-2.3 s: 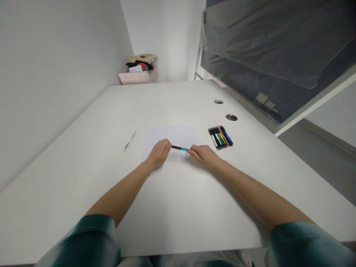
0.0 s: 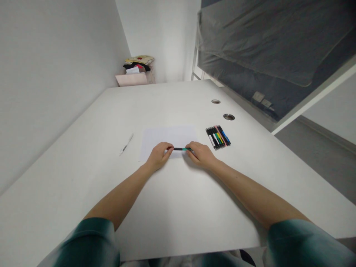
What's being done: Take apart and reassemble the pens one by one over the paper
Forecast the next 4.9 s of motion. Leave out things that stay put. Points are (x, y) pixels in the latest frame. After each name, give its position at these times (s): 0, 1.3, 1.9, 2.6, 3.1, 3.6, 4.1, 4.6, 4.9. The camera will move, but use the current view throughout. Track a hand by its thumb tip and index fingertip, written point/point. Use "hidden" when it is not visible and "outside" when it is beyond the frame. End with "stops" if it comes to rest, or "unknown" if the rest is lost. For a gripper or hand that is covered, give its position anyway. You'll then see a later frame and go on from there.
green and black pen: (186, 149) (198, 141) (190, 145) stops
thin pen ink refill: hidden (167, 138) (178, 147) (188, 148) stops
left hand: (173, 149)/(173, 149) (160, 142)/(162, 141) (170, 148)/(171, 149) (169, 148)/(170, 149) (178, 154)/(179, 154) (170, 149)/(170, 150) (170, 151)/(166, 142) stops
right hand: (187, 152)/(185, 150) (199, 143)/(197, 142) (195, 145)/(190, 144) (190, 148)/(189, 149) (181, 153)/(180, 153) (184, 154)/(183, 155) (189, 151)/(187, 143) (189, 152)/(191, 141) (190, 152)/(191, 142)

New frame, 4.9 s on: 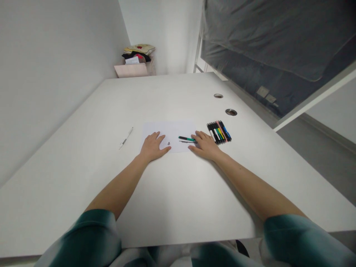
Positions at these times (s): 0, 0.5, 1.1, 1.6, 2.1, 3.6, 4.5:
thin pen ink refill: (189, 142) (189, 142) (189, 142) (184, 143) (182, 145) stops
left hand: (169, 147)/(164, 136) (169, 147)/(164, 135) (178, 152)/(179, 144) (173, 147)/(174, 147) (173, 147)/(174, 148) (170, 146)/(169, 141) (175, 147)/(177, 145)
right hand: (189, 147)/(191, 137) (190, 147)/(192, 137) (188, 148)/(189, 137) (187, 145)/(184, 144) (186, 146)/(184, 147) stops

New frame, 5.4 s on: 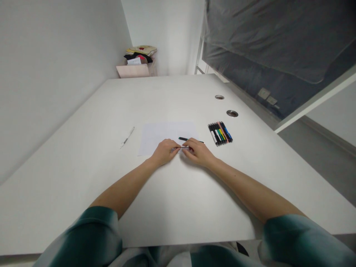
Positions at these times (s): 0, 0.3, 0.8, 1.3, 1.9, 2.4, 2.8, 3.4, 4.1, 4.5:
thin pen ink refill: (181, 147) (176, 145) (174, 142) (173, 141) hidden hidden hidden hidden hidden hidden
left hand: (180, 149)/(181, 150) (172, 146)/(173, 147) (167, 143)/(168, 144) (167, 143)/(168, 143) (174, 144)/(176, 144) stops
right hand: (185, 150)/(182, 148) (193, 140)/(189, 139) (195, 140)/(192, 140) (195, 141)/(191, 141) (189, 146)/(185, 144) stops

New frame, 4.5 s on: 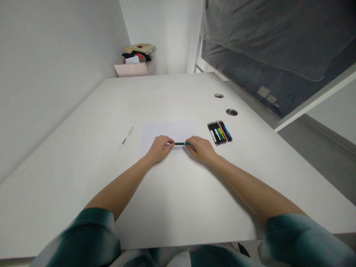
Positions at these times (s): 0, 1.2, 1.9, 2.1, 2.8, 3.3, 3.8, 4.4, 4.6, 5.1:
green and black pen: (187, 144) (187, 145) (187, 135) (187, 135) (210, 137) (204, 139) (209, 137) (193, 142) (192, 141) (183, 142)
right hand: (186, 146)/(185, 145) (187, 146)/(185, 146) (203, 128)/(193, 133) (201, 129)/(194, 133) (194, 137)/(197, 139) (192, 142)/(196, 146) (194, 138)/(199, 143) (196, 133)/(184, 144) (205, 125)/(186, 142) (190, 142)/(184, 142)

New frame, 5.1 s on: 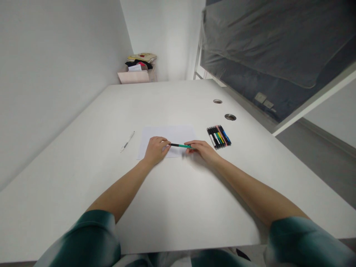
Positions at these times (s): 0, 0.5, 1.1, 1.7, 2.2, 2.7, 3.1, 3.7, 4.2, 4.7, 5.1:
green and black pen: (183, 146) (180, 152) (204, 139) (209, 137) stops
slim white pen: (128, 142) (128, 142) (128, 142) (128, 142) (128, 142) (128, 142) (128, 142) (128, 142) (127, 141) (139, 137) (165, 152)
left hand: (169, 145)/(171, 144) (167, 144)/(170, 141) (168, 146)/(165, 140) (168, 147)/(165, 141) (168, 147)/(164, 141) (169, 149)/(166, 142) (159, 155)/(159, 147) (155, 150)/(154, 145) (128, 142)/(127, 141) (145, 140)/(143, 139) (170, 155)/(169, 151)
right hand: (190, 146)/(184, 146) (185, 157)/(185, 157) (205, 141)/(207, 144) (210, 140)/(212, 143) (211, 139)/(213, 142) (192, 145)/(192, 144) (187, 155)/(187, 148) (188, 152)/(187, 147) (189, 149)/(188, 148) (191, 150)/(188, 150) (181, 153)/(177, 150)

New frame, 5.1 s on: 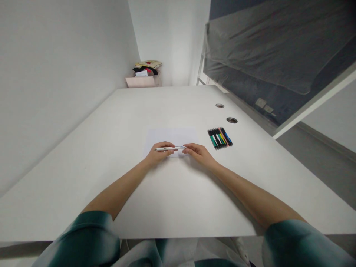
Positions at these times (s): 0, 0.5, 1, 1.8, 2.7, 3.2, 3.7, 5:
slim white pen: (170, 148) (178, 142) stops
left hand: (175, 152)/(174, 148) (166, 143)/(165, 141) (169, 141)/(167, 139) (167, 142)/(166, 141) stops
right hand: (186, 150)/(181, 148) (192, 144)/(192, 143) stops

